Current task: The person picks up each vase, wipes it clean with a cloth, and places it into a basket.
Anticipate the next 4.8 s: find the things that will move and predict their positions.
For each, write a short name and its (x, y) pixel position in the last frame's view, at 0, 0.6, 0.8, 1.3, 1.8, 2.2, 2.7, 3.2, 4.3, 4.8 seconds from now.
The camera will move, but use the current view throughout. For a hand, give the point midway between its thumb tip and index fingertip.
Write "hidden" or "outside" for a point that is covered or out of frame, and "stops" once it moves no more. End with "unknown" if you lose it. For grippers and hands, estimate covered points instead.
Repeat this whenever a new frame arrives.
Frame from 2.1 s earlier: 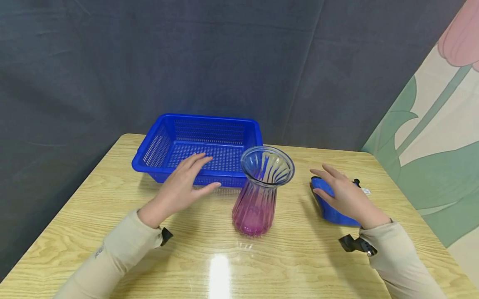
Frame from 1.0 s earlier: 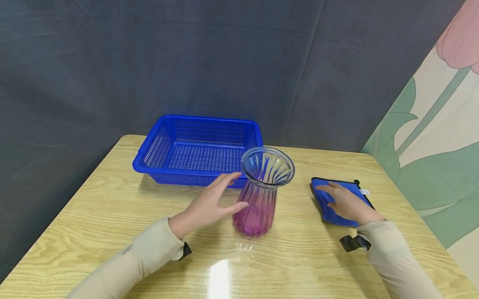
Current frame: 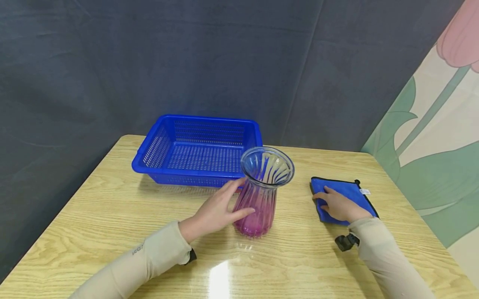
blue cleaning cloth: (344, 201) (344, 201) (344, 200) (343, 201) (335, 197) (328, 192) (316, 185) (308, 182) (295, 184) (291, 185)
right hand: (323, 204) (323, 203) (324, 203) (325, 202) (330, 193) (328, 183) (325, 174) (322, 170) (310, 174) (304, 175)

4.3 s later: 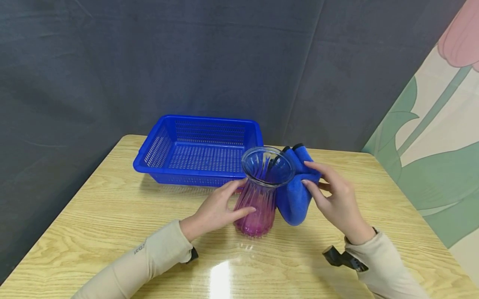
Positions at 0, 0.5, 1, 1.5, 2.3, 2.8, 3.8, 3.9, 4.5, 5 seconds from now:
blue cleaning cloth: (296, 184) (292, 185) (285, 191) (283, 197) (283, 208) (283, 208) (290, 188) (288, 188) (283, 197) (282, 207)
right hand: (311, 174) (305, 175) (298, 180) (292, 186) (290, 196) (290, 195) (307, 175) (306, 176) (293, 183) (290, 193)

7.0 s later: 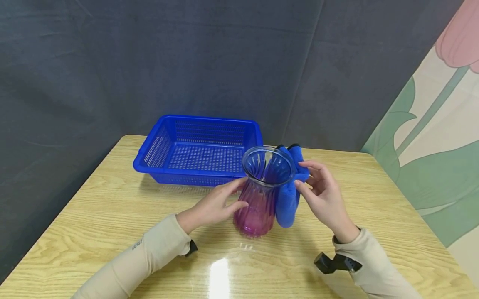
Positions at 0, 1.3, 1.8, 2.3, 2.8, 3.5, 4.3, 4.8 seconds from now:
blue cleaning cloth: (289, 185) (283, 205) (283, 206) (284, 197) (289, 187) (288, 187) (284, 196) (283, 201)
right hand: (304, 174) (290, 189) (291, 190) (292, 183) (302, 174) (300, 173) (291, 182) (291, 186)

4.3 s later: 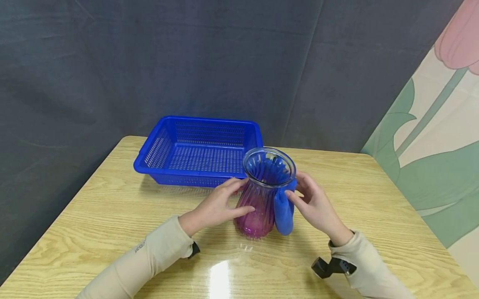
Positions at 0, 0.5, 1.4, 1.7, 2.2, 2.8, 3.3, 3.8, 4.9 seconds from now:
blue cleaning cloth: (284, 197) (283, 202) (284, 204) (285, 199) (287, 190) (289, 186) (285, 192) (284, 198) (284, 206)
right hand: (291, 183) (291, 187) (290, 187) (292, 185) (299, 176) (303, 173) (294, 179) (291, 183) (290, 191)

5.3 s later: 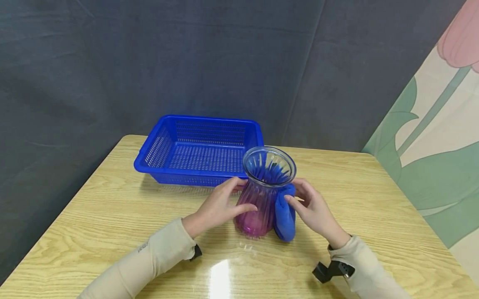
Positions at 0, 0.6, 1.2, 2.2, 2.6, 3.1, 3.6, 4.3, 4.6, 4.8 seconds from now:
blue cleaning cloth: (285, 205) (286, 195) (289, 185) (283, 197) (282, 204) (283, 207) (283, 206) (288, 189) stops
right hand: (291, 190) (294, 181) (303, 171) (290, 183) (288, 189) (288, 191) (290, 189) (299, 174) stops

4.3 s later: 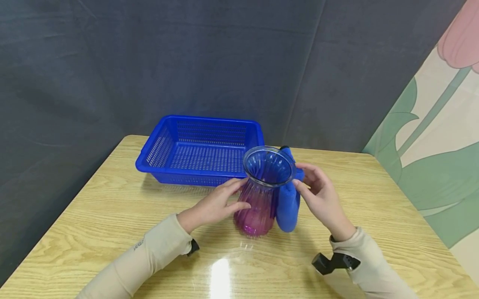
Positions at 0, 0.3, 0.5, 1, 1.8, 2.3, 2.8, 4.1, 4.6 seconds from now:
blue cleaning cloth: (288, 189) (289, 187) (288, 187) (285, 192) (284, 202) (283, 205) (285, 198) (289, 184) (285, 190)
right hand: (299, 174) (301, 172) (298, 174) (293, 178) (291, 186) (291, 188) (291, 183) (301, 170) (293, 177)

